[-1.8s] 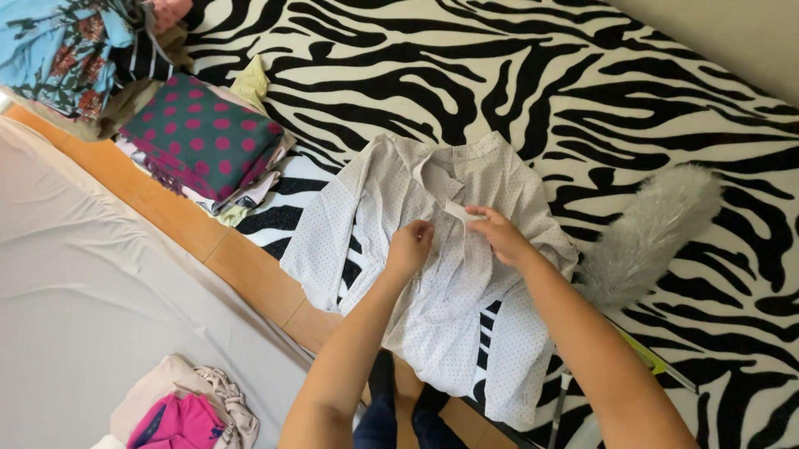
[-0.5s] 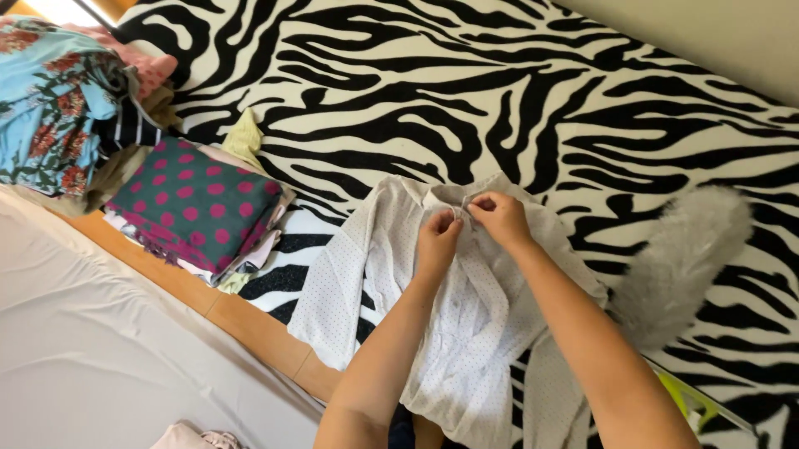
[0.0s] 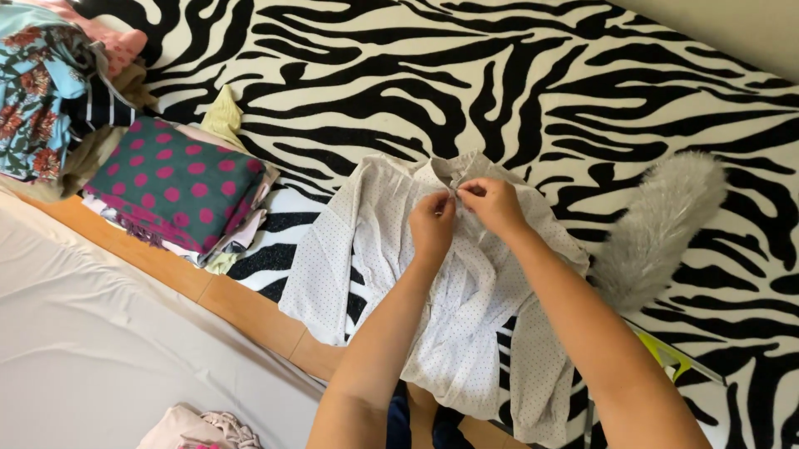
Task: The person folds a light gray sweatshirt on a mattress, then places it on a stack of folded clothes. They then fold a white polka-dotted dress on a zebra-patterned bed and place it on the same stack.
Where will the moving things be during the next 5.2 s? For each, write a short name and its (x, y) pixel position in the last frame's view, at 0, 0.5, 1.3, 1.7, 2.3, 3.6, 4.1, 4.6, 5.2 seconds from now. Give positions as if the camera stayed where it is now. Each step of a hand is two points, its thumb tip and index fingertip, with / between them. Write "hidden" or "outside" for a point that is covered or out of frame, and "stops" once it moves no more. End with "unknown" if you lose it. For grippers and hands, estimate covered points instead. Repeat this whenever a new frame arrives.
white polka-dotted dress: (456, 287) (454, 288) (458, 285) (458, 284) (455, 297) (448, 284) (454, 234) (453, 241) (450, 244)
left hand: (451, 199)/(448, 195) (451, 201)/(453, 197) (459, 208)/(456, 203) (449, 204)/(452, 206) (413, 161)/(410, 166) (398, 146)/(392, 145) (415, 119)/(403, 99) (447, 283)/(443, 265) (382, 346)/(372, 329)
right hand: (460, 194)/(460, 190) (465, 198)/(463, 198) (460, 202)/(461, 199) (460, 205)/(462, 198) (508, 192)/(511, 187) (554, 196)/(560, 190) (514, 150)/(541, 126) (503, 224)/(515, 219) (473, 339)/(497, 318)

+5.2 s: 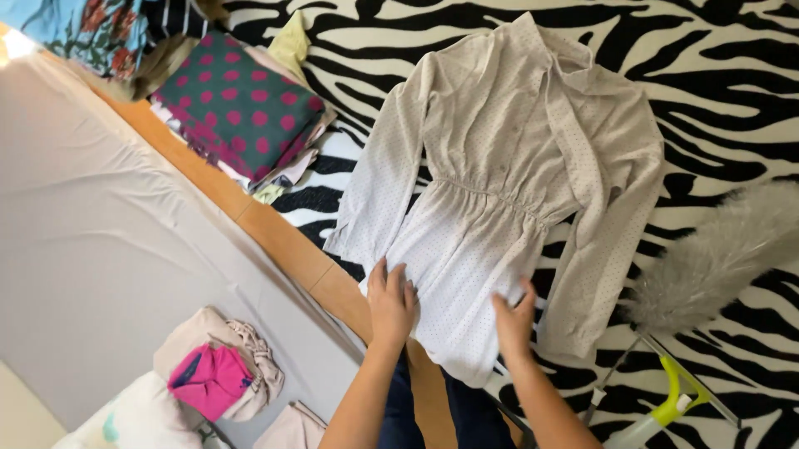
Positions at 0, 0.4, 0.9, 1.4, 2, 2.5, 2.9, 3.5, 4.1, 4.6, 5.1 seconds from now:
white polka-dotted dress: (493, 200) (489, 203) (487, 232) (485, 240) (485, 207) (513, 198) (497, 198) (510, 208) (511, 193) (495, 185) (504, 194)
left hand: (407, 286)/(401, 268) (396, 292)/(384, 270) (384, 309)/(371, 283) (352, 299)/(349, 306) (344, 246)/(313, 232) (414, 193)/(404, 169) (438, 199)/(444, 209) (433, 134)/(433, 138) (419, 117)/(441, 133) (409, 111)/(421, 110) (450, 157)/(447, 126)
right hand: (496, 296)/(523, 281) (472, 345)/(478, 330) (529, 372)/(561, 360) (421, 344)/(426, 319) (426, 318)/(429, 299) (455, 124)/(415, 149) (526, 161)/(517, 150) (520, 226)/(531, 225) (452, 65)/(467, 47) (468, 42)/(469, 42) (477, 154)/(476, 138)

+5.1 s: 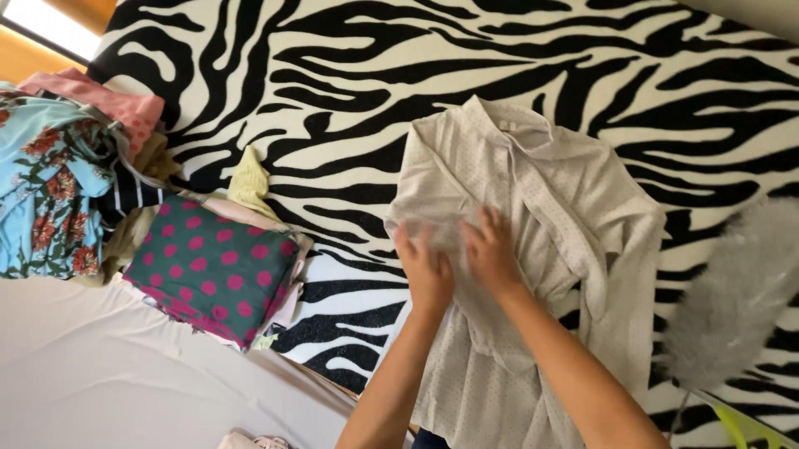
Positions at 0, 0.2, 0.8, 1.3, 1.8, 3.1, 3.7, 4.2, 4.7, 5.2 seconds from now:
white polka-dotted dress: (506, 281) (502, 286) (500, 288) (499, 290) (506, 294) (492, 263) (497, 268) (504, 275) (512, 285) (502, 284)
left hand: (439, 252)/(428, 224) (482, 291)/(478, 258) (475, 341)/(470, 339) (479, 349)/(455, 326) (454, 329)/(444, 321) (460, 190)/(449, 165) (485, 225)/(463, 190) (497, 286)/(482, 261) (473, 312)/(472, 302) (591, 349)/(593, 333)
right hand: (467, 240)/(461, 223) (499, 262)/(504, 242) (508, 317)/(513, 292) (514, 326)/(506, 316) (513, 313)/(516, 296) (519, 225)/(546, 196) (544, 216)/(550, 207) (507, 269)/(504, 262) (544, 306)/(550, 295) (608, 352)/(617, 351)

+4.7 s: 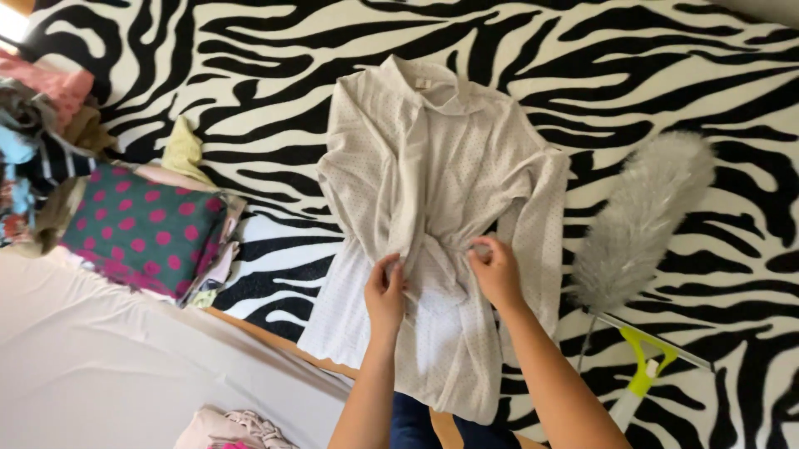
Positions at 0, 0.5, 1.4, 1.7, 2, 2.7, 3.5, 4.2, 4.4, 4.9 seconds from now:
white polka-dotted dress: (437, 237) (427, 237) (438, 238) (433, 231) (436, 223) (431, 212) (428, 160) (430, 177) (425, 179) (420, 199)
left hand: (400, 265)/(399, 256) (502, 283)/(502, 268) (394, 194)/(393, 171) (376, 220)/(390, 215) (406, 252)/(397, 220) (375, 87)/(364, 73) (403, 45)/(387, 14) (423, 80)/(409, 46) (400, 84)/(404, 70) (401, 247)/(393, 223)
right hand: (469, 254)/(475, 243) (537, 293)/(548, 292) (516, 170)/(483, 166) (505, 176)/(515, 169) (462, 176)/(466, 177) (478, 94)/(484, 79) (456, 41)/(469, 10) (450, 56)/(471, 28) (420, 154)/(415, 124) (403, 201)/(402, 178)

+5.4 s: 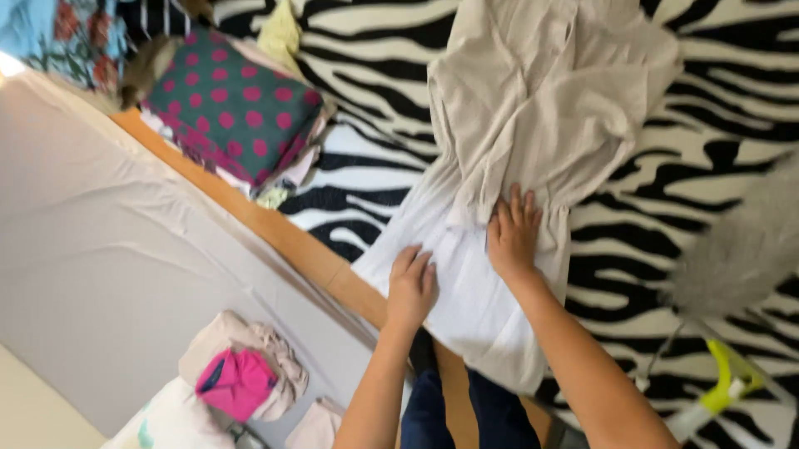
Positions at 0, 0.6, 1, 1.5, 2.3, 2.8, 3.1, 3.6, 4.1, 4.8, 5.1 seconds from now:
white polka-dotted dress: (499, 181) (515, 181) (515, 181) (511, 173) (519, 214) (495, 258) (492, 257) (480, 254) (482, 259) (480, 269) (466, 302)
left hand: (430, 268)/(428, 254) (444, 214)/(443, 201) (483, 94)/(475, 81) (486, 36)/(443, 3) (476, 100)/(478, 94) (411, 283)/(420, 266) (400, 272)/(407, 270) (434, 147)/(415, 130) (449, 177)/(442, 175) (440, 188)/(451, 169) (402, 214)/(402, 193)
right hand: (494, 219)/(500, 199) (559, 205)/(560, 197) (625, 113)/(637, 106) (623, 76)/(661, 64) (654, 146)/(655, 138) (529, 334)/(524, 346) (518, 301)/(520, 313) (562, 195)/(567, 210) (556, 219)/(564, 210) (523, 209)/(543, 196) (508, 283)/(471, 251)

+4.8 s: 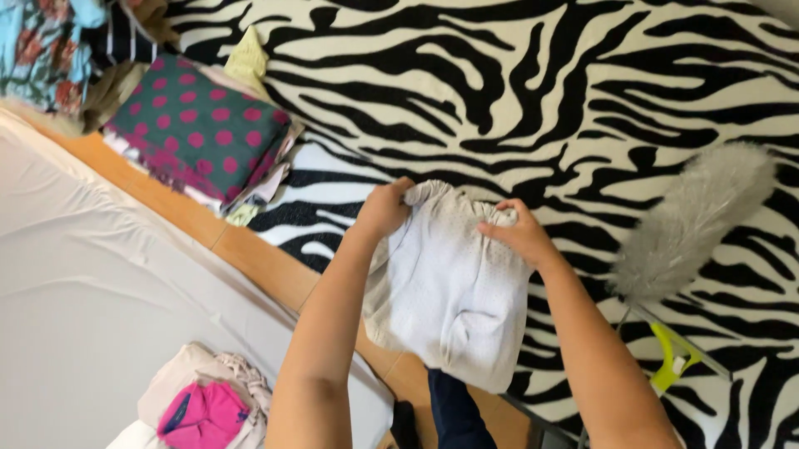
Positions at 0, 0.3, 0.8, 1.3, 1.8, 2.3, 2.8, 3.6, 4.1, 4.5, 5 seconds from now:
white polka-dotted dress: (447, 284) (430, 326) outside outside outside outside outside outside outside outside outside
left hand: (405, 206)/(414, 188) (368, 229)/(368, 208) (346, 374)/(336, 362) outside outside outside outside outside outside outside outside
right hand: (483, 222)/(500, 210) (474, 290)/(437, 259) (422, 399)/(415, 334) outside outside outside outside outside outside outside outside

